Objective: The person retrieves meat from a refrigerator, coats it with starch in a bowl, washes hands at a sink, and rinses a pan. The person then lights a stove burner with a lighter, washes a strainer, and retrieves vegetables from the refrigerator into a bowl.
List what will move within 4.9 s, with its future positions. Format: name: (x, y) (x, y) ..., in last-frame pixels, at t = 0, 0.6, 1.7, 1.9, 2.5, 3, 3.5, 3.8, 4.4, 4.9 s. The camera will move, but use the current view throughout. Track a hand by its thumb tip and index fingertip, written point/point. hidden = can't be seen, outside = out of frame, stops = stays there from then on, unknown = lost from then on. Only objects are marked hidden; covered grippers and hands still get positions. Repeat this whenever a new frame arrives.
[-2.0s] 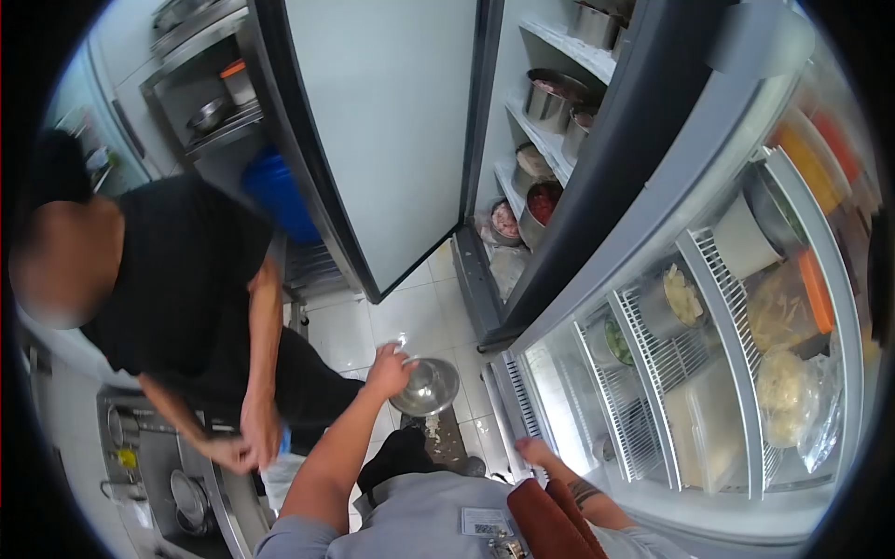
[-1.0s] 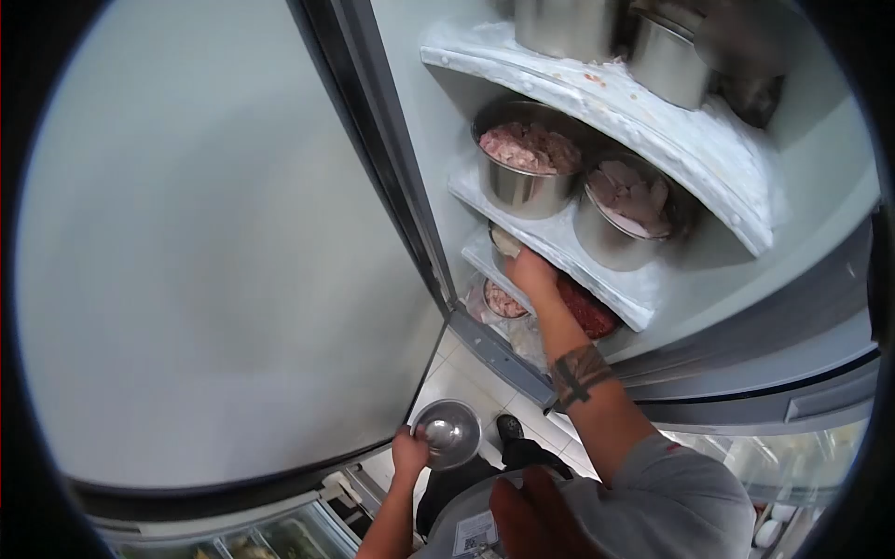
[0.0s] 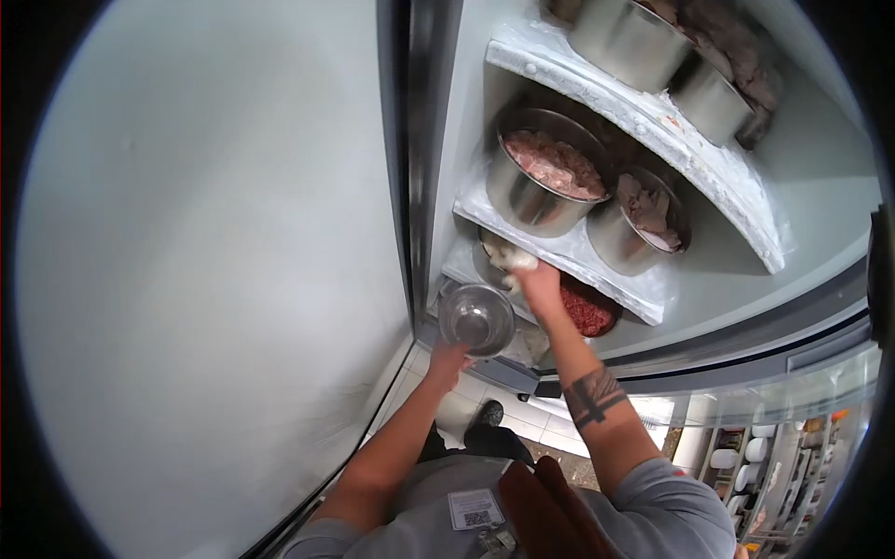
small steel mixing bowl: (475, 320) (471, 332) (487, 349) (502, 373) (588, 441) (638, 480) (672, 477) (711, 483) (741, 446) (751, 387)
handful of pale meat pieces: (513, 261) (465, 332) (480, 347) (493, 371) (586, 439) (636, 479) (671, 476) (709, 483) (739, 447) (750, 389)
left hand: (468, 345)/(460, 327) (460, 360)/(453, 336) (472, 373)/(470, 351) (481, 393)/(483, 375) (566, 456)/(572, 438) (621, 491)/(626, 474) (664, 475)/(662, 473) (706, 476)/(703, 476) (738, 445)/(734, 445) (747, 389)/(745, 388)
right hand: (512, 265)/(513, 251) (514, 254)/(517, 241) (512, 350)/(503, 341) (513, 369)/(509, 364) (647, 453)/(646, 449) (654, 488)/(628, 511) (691, 485)/(666, 504) (741, 497)/(730, 505) (754, 451)/(750, 450) (728, 507)/(729, 506)

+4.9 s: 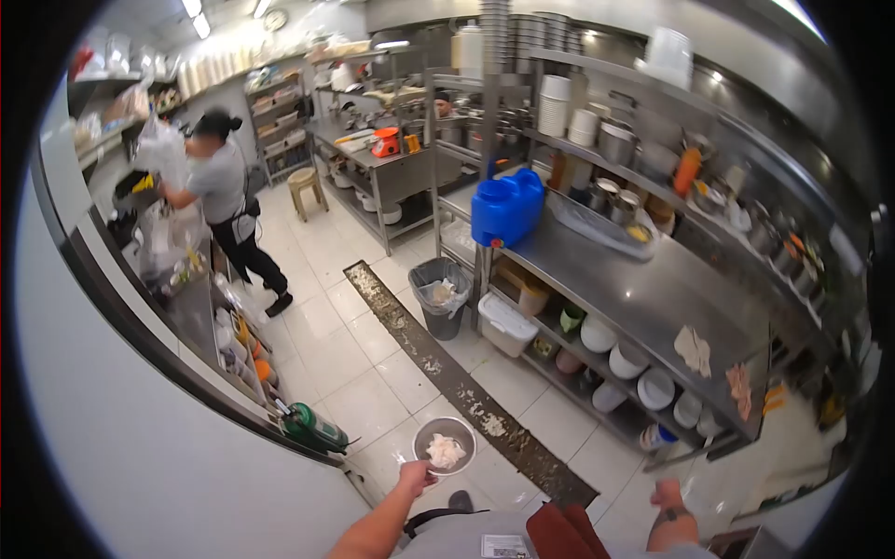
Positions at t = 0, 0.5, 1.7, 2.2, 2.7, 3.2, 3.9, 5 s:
small steel mixing bowl: (445, 446) (407, 372) (338, 265) (370, 236) (406, 231) (415, 231) (349, 176) (333, 150)
handful of pale meat pieces: (445, 451) (407, 376) (338, 266) (370, 235) (405, 230) (412, 231) (346, 177) (329, 151)
left hand: (433, 465)/(432, 465) (399, 389)/(399, 389) (331, 272)/(332, 275) (361, 235)/(363, 239) (396, 229)/(397, 234) (402, 231)/(402, 236) (341, 181)/(345, 183) (328, 153)/(328, 156)
right hand: (652, 498)/(654, 493) (618, 459)/(621, 457) (470, 284)/(474, 285) (459, 235)/(468, 237) (472, 240)/(476, 246) (429, 224)/(426, 224) (349, 178)/(348, 172) (331, 150)/(329, 149)

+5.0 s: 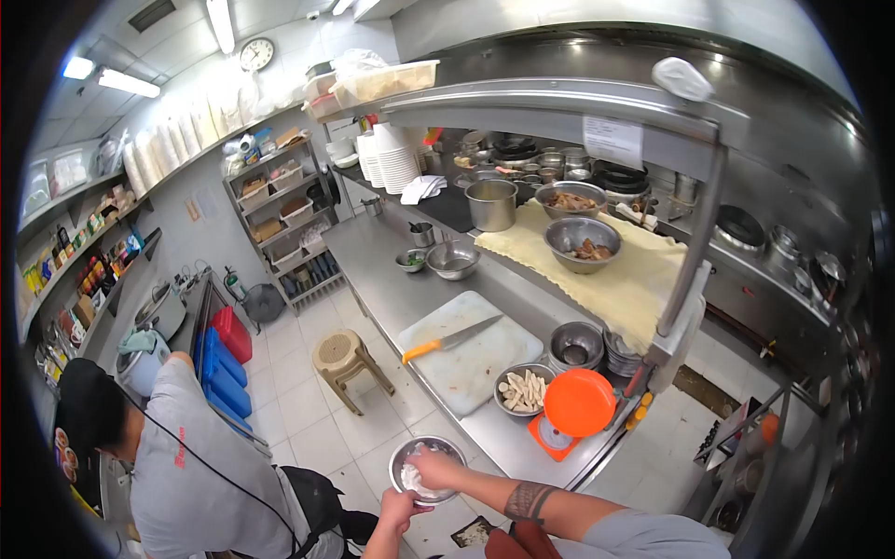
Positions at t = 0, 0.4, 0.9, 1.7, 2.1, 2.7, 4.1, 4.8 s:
small steel mixing bowl: (428, 470) (399, 414) (391, 332) (379, 290) (387, 285) (380, 269) (392, 291) (392, 291)
handful of pale meat pieces: (415, 477) (395, 423) (390, 343) (380, 303) (391, 299) (373, 261) (392, 295) (386, 291)
left hand: (417, 495)/(419, 490) (391, 436)/(394, 432) (375, 346)/(383, 345) (368, 300)/(374, 301) (373, 289)/(378, 291) (365, 270)/(375, 271) (351, 80)/(357, 80) (348, 64)/(343, 61)
right hand: (422, 475)/(410, 462) (406, 422)/(391, 407) (387, 343)/(388, 327) (382, 290)/(375, 281) (393, 285)/(389, 279) (371, 253)/(372, 243) (380, 284)/(387, 283) (382, 274)/(390, 277)

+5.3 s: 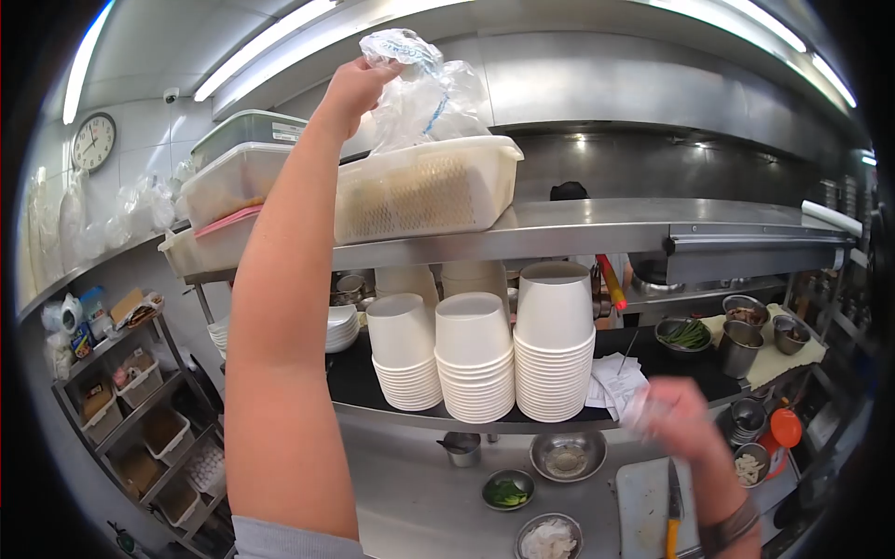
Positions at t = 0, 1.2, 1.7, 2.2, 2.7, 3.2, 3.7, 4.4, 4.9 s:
small steel mixing bowl: (548, 541) (548, 541) (548, 541) (548, 541) (548, 541) (548, 541) (548, 541) (625, 487) (627, 423)
handful of pale meat pieces: (548, 542) (548, 542) (548, 542) (548, 542) (548, 542) (548, 542) (548, 542) (624, 489) (627, 423)
clear plastic bag with blue print: (424, 98) (365, 118) (418, 114) (410, 106) (437, 115) (413, 126) hidden hidden hidden
left hand: (404, 62)/(388, 67) (323, 134)/(289, 91) (342, 504)/(339, 489) outside outside outside outside (607, 505)/(601, 504) (632, 431)/(630, 430)
right hand: (634, 421)/(625, 417) (369, 52)/(366, 62) (389, 67)/(386, 77) (406, 55)/(403, 64) (423, 63)/(420, 72) (457, 24)/(447, 39) (547, 539)/(531, 527) (691, 539)/(689, 532) unknown

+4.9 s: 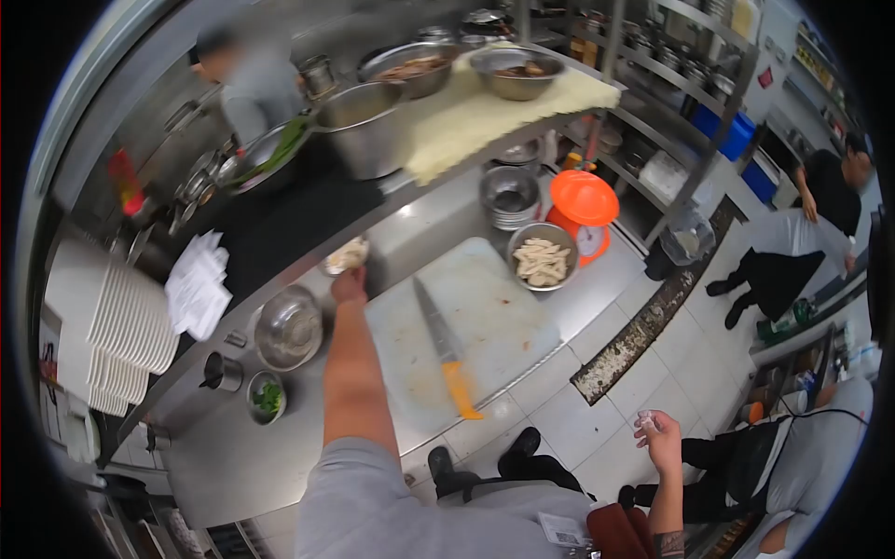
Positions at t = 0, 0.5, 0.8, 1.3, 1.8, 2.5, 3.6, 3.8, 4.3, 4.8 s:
left hand: (350, 264)/(351, 262) (612, 305)/(620, 308) (695, 265)/(693, 270) (730, 237)/(725, 236) (748, 194)/(744, 197) (756, 155)/(754, 156) (755, 92)/(755, 92) (749, 83)/(749, 82) (731, 69)/(731, 67) (730, 68)/(731, 68)
right hand: (644, 417)/(639, 419) (712, 327)/(708, 329) (743, 290)/(741, 291) (781, 245)/(779, 247) (767, 167)/(767, 168) (771, 182)/(768, 180) (807, 186)/(806, 183) (791, 162)/(791, 161) (749, 99)/(749, 99) (734, 93)/(735, 93)

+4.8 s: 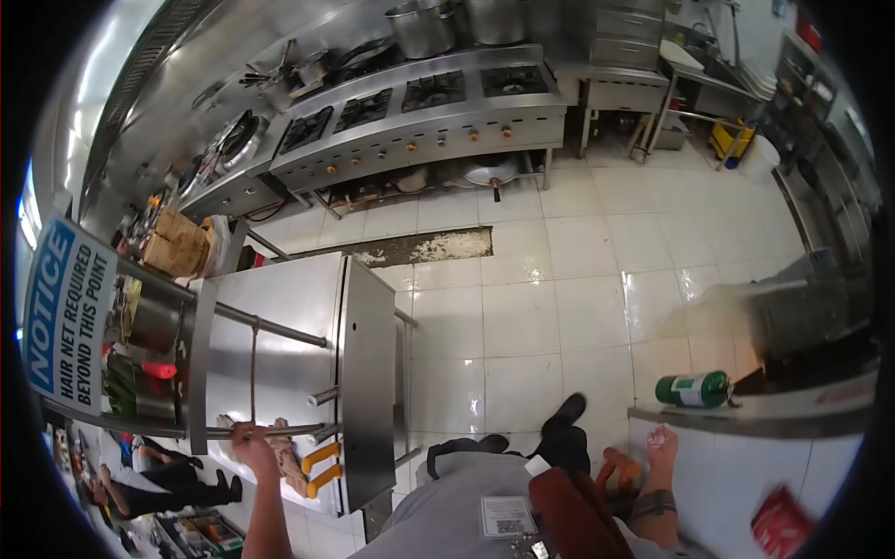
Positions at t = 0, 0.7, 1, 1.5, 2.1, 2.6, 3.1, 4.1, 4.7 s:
left hand: (260, 430)/(257, 431) (572, 314)/(565, 318) (622, 124)/(618, 125) (677, 147)/(673, 151) (713, 56)/(711, 56) (704, 43)/(697, 40) (711, 56)/(706, 54) (706, 47)/(708, 49) (697, 59)/(701, 59)
right hand: (663, 424)/(665, 425) (734, 230)/(734, 231) (773, 226)/(772, 228) (755, 145)/(756, 146) (749, 79)/(747, 78) (727, 62)/(723, 62) (709, 54)/(702, 52) stops

